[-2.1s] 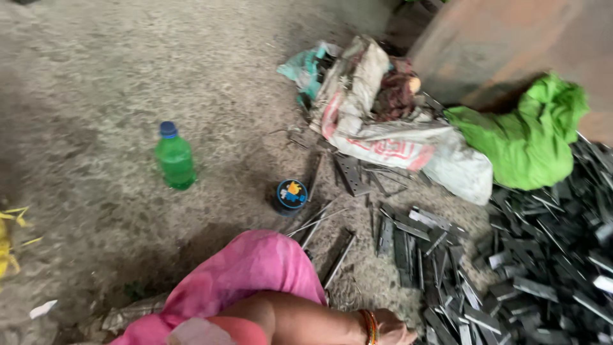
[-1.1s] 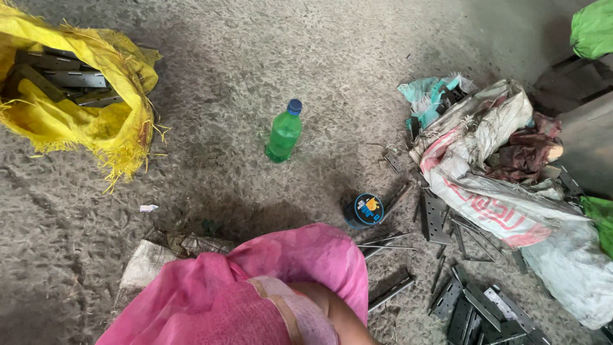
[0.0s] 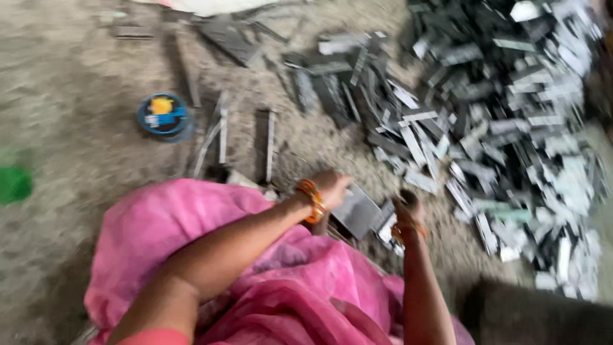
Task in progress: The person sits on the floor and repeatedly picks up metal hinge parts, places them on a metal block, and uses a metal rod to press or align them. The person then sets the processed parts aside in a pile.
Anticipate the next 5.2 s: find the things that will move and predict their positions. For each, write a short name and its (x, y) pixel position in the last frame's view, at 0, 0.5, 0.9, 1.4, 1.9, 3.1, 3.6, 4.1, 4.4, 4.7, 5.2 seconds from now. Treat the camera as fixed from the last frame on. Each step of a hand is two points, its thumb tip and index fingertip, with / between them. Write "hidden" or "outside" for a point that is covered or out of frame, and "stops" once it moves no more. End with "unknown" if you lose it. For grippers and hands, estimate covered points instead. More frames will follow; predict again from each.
dark metal hinge: hidden (389, 160) (377, 143) hidden hidden (356, 134) (349, 145) (323, 167) (323, 168) (338, 148) (340, 176)
left hand: (348, 194)/(344, 187) (340, 187)/(332, 183) (338, 199)/(337, 193) (348, 177)/(344, 177) (354, 159)/(354, 155) (342, 151)/(338, 140) (332, 160)/(330, 146) (308, 178)/(304, 168) (309, 180)/(305, 170) (328, 162)/(322, 151) (324, 185)/(321, 173)
right hand: (394, 189)/(403, 181) (366, 163)/(373, 154) (377, 146)/(384, 136) (352, 132)/(355, 118) (349, 137)/(353, 117) (410, 218)/(408, 212) (419, 222)/(421, 220) (390, 217)/(407, 232) (384, 216)/(404, 227) (387, 207)/(408, 209) (352, 189)/(356, 185)

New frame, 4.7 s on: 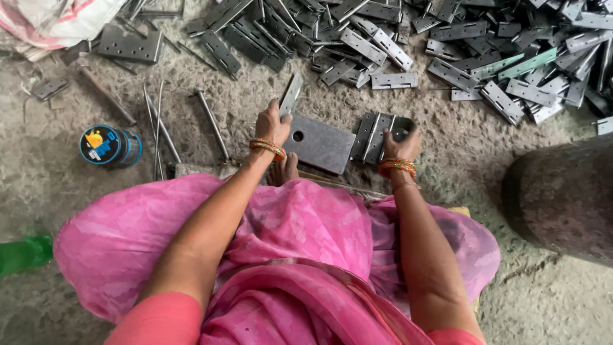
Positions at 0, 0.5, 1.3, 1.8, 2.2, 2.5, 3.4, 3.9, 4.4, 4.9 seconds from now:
steel rod with a flat head: (213, 125) (213, 125) (213, 125) (213, 125) (213, 125) (213, 125) (213, 111) (209, 111) (200, 53) (326, 130)
dark metal hinge: (290, 95) (311, 121) (314, 133) (333, 134) (325, 132) (324, 131) (342, 129) (334, 129) (330, 128) (332, 137)
left hand: (292, 113)/(281, 105) (303, 138)/(295, 127) (300, 138)/(293, 138) (304, 149)/(308, 136) (314, 138)/(309, 137) (313, 139)/(315, 139) (235, 122)/(230, 124) (228, 131)/(224, 133) (209, 69)/(214, 62) (308, 139)/(311, 128)
right hand: (381, 129)/(406, 120) (326, 129)/(335, 122) (316, 131)/(319, 131) (338, 129)/(335, 131) (334, 131)/(331, 126) (336, 132)/(332, 125) (341, 126)/(341, 122) (332, 129)/(332, 125) (325, 126)/(327, 119) (325, 131)/(322, 123)

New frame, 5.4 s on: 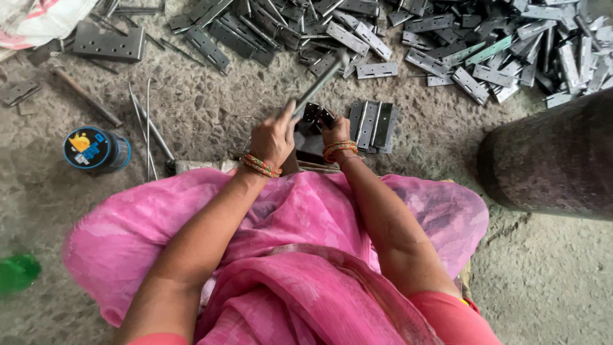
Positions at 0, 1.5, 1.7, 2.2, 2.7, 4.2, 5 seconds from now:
steel rod with a flat head: (318, 84) (219, 104) (214, 101) (222, 116) stops
dark metal hinge: (318, 117) (397, 139) stops
dark metal hinge: (323, 64) (323, 64) (323, 64) (323, 64) (323, 64) (285, 104) (276, 82)
left hand: (292, 119)/(292, 99) (221, 116)/(215, 114) (229, 117)/(222, 114) (275, 108)/(270, 103) (310, 83)/(311, 65) (255, 115)/(255, 107) (252, 100)/(245, 91)
right hand: (317, 114)/(316, 107) (403, 115)/(416, 103) (404, 113)/(413, 103) (375, 113)/(373, 107) (362, 116)/(359, 110) (316, 124)/(318, 119) (300, 113)/(304, 109)

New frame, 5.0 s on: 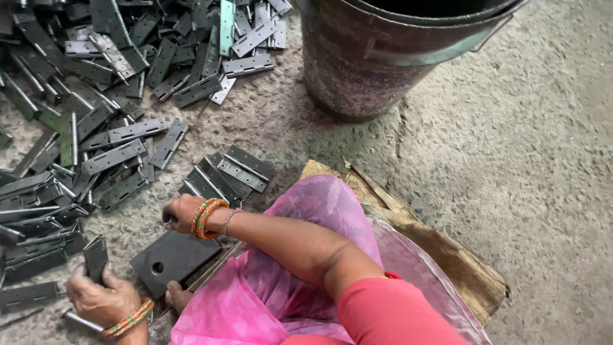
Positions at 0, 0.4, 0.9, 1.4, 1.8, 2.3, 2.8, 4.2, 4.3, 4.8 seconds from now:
steel rod with a flat head: (84, 322) (84, 322) (84, 322) (84, 322) (84, 322) (84, 322) (84, 322) (105, 294) (119, 292) (130, 287)
dark metal hinge: (96, 259) (160, 251) (153, 242) (175, 212) (172, 216) (173, 219) (188, 225) (155, 203) (149, 216) (154, 228)
left hand: (116, 273)/(99, 276) (162, 264)/(151, 258) (155, 256)/(145, 245) (195, 219)/(180, 216) (185, 227)/(183, 218) (184, 229)/(181, 223) (201, 219)/(197, 221) (138, 284)/(134, 289) (139, 298)/(133, 305) (148, 301)/(139, 306)
right hand: (167, 228)/(168, 219) (180, 226)/(179, 218) (193, 218)/(190, 211) (188, 213)/(193, 209) (183, 213)/(186, 209) (186, 214)/(186, 211) (196, 206)/(209, 214) (171, 207)/(162, 185) (171, 215)/(153, 195) (182, 224)/(157, 212)

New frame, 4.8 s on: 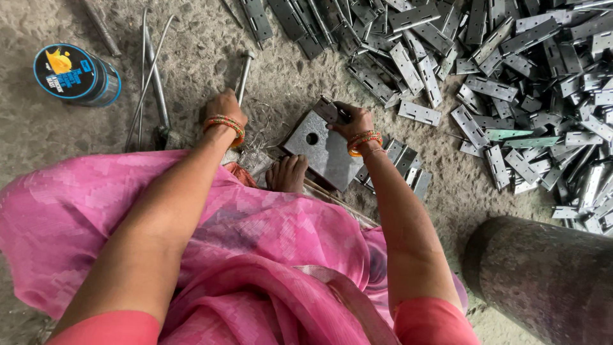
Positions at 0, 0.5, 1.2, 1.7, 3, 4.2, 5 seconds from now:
steel rod with a flat head: (243, 80) (242, 74) (321, 103) (358, 54) (300, 121) (322, 52) (299, 123)
dark metal hinge: (332, 110) (331, 114) (329, 118) (330, 119) (327, 137) (328, 138) (341, 144)
left hand: (238, 106)/(230, 97) (244, 101)/(233, 90) (299, 112)/(301, 107) (311, 93)/(319, 73) (283, 120)/(279, 110) (295, 98)/(286, 91) (280, 132)/(272, 130)
right hand: (326, 126)/(333, 98) (332, 112)/(333, 98) (331, 114)/(331, 103) (330, 117)/(329, 106) (321, 139)/(327, 135) (317, 144)/(343, 146) (332, 146)/(350, 147)

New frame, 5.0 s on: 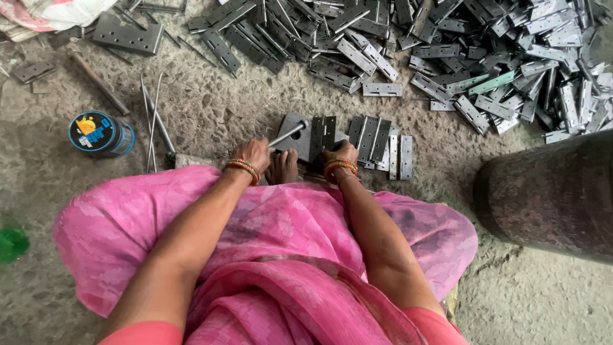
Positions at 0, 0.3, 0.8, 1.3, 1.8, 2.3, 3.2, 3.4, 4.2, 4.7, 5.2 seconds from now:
steel rod with a flat head: (285, 135) (258, 123) (226, 96) (203, 95) (195, 119) stops
dark metal hinge: (323, 136) (328, 129) (386, 136) (404, 141) stops
dark metal hinge: (221, 52) (221, 52) (221, 52) (221, 52) (215, 47) (233, 95) (313, 120) (333, 139) (333, 134) (340, 134) (340, 134)
left hand: (271, 146)/(265, 147) (250, 137)/(244, 140) (222, 115)/(218, 120) (223, 99)/(212, 93) (234, 71)/(203, 59) (231, 100)/(227, 105) (302, 137)/(298, 131) (329, 144)/(322, 137) (321, 144)/(314, 140) (311, 144)/(312, 140) (313, 144)/(308, 141)
right hand: (320, 145)/(336, 142) (340, 129)/(349, 124) (396, 135)/(406, 145) (411, 140)/(411, 135) (388, 138)/(386, 134) (358, 139)/(356, 134) (333, 129)/(331, 129) (342, 117)/(336, 122) (333, 130)/(331, 120) (336, 138)/(332, 122) (342, 135)/(339, 131)

